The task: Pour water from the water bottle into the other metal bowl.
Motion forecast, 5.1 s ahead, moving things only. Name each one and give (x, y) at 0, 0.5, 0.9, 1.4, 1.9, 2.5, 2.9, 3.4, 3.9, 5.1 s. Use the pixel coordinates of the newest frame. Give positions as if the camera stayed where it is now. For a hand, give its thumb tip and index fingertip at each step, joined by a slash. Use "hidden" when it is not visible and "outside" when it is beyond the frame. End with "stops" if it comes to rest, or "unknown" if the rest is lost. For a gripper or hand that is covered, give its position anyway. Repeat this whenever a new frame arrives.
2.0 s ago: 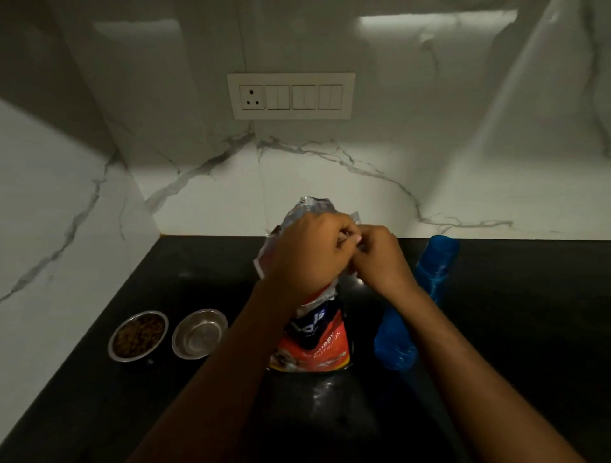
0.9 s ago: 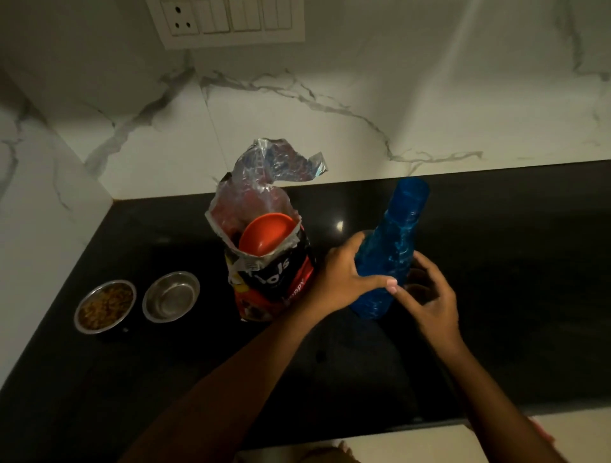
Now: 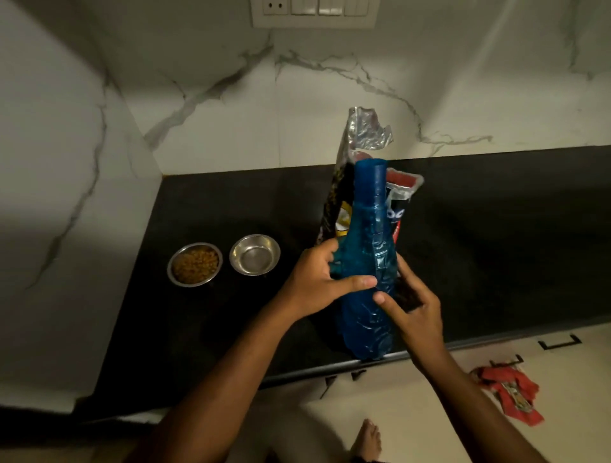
blue plastic water bottle: (368, 264) (332, 263) (345, 273) (325, 282) (316, 306) (313, 311) (313, 312) (316, 315) (316, 318) (308, 309)
left hand: (371, 280)/(363, 245) (329, 264)/(319, 240) (319, 256)/(312, 244) (290, 258)/(291, 252) (285, 276)/(289, 271) (281, 280)/(287, 275) (280, 281)/(285, 276) (280, 284)/(286, 279) (279, 285)/(287, 282) (277, 278)/(281, 272)
right hand: (372, 297)/(388, 250) (332, 277)/(336, 238) (340, 284)/(331, 241) (319, 294)/(316, 252) (302, 310)/(312, 267) (293, 312)/(311, 273) (294, 313)/(312, 274) (291, 312)/(311, 275) (289, 313)/(308, 274) (285, 313)/(297, 269)

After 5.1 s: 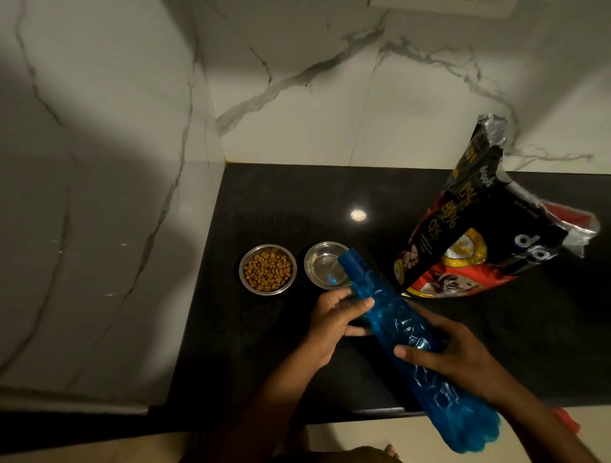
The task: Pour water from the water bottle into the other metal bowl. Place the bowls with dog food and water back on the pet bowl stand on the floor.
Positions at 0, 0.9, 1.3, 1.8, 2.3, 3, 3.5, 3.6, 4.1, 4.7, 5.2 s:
blue plastic water bottle: (416, 348) (444, 276) (552, 292) (597, 238) (560, 224) (543, 245) stops
left hand: (371, 302)/(370, 293) (439, 260)/(435, 232) (554, 291)/(550, 252) (602, 263)/outside (567, 246)/(561, 192) (518, 298)/(508, 275) (436, 314)/(433, 302) (406, 315)/(405, 304) (257, 291)/(244, 281) (246, 280)/(242, 273) (252, 287)/(245, 278)
right hand: (398, 354)/(402, 298) (425, 320)/(449, 262) (526, 343)/(543, 283) (576, 276)/(587, 227) (554, 256)/(560, 212) (530, 292)/(541, 283) (450, 319)/(439, 315) (429, 318)/(417, 314) (363, 271)/(360, 264) (349, 260)/(347, 258) (349, 265)/(347, 262)

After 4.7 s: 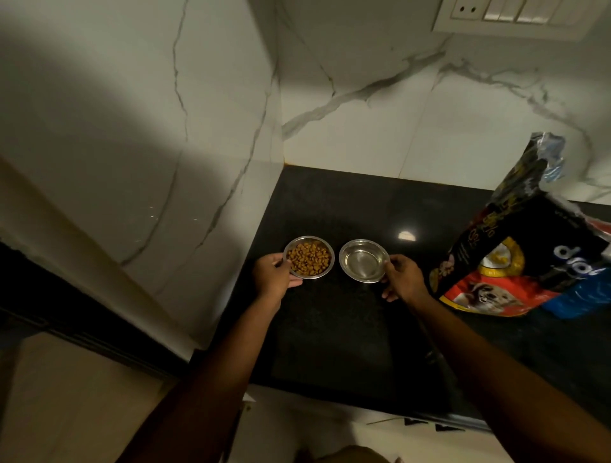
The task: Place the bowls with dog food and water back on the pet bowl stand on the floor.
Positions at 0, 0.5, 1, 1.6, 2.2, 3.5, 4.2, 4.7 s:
metal bowl of dog food: (309, 258) (309, 261) (303, 270) (285, 296) (271, 372) outside outside outside
metal water bowl: (364, 262) (365, 262) (363, 266) (352, 278) (325, 313) outside outside outside
left hand: (288, 263)/(284, 257) (291, 270)/(287, 262) (285, 280)/(280, 272) (266, 311)/(263, 302) (255, 400)/(246, 390) outside outside outside
right hand: (385, 261)/(383, 261) (384, 267)/(382, 265) (384, 271)/(381, 269) (374, 280)/(371, 280) (351, 307)/(348, 313) outside outside outside

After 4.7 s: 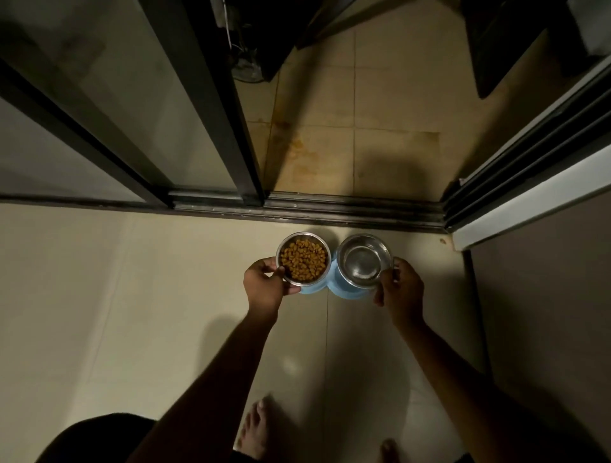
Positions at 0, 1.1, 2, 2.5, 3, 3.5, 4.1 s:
metal bowl of dog food: (304, 259) (309, 272) stops
metal water bowl: (365, 261) (354, 271) stops
left hand: (281, 273)/(281, 270) (293, 282)/(295, 280) (320, 281)/(323, 285) (332, 285)/(335, 286) stops
right hand: (386, 268)/(382, 266) (372, 277)/(368, 278) (367, 277)/(362, 282) (366, 273)/(364, 280) (373, 277)/(364, 281) (372, 277)/(370, 278) (372, 282)/(370, 287)

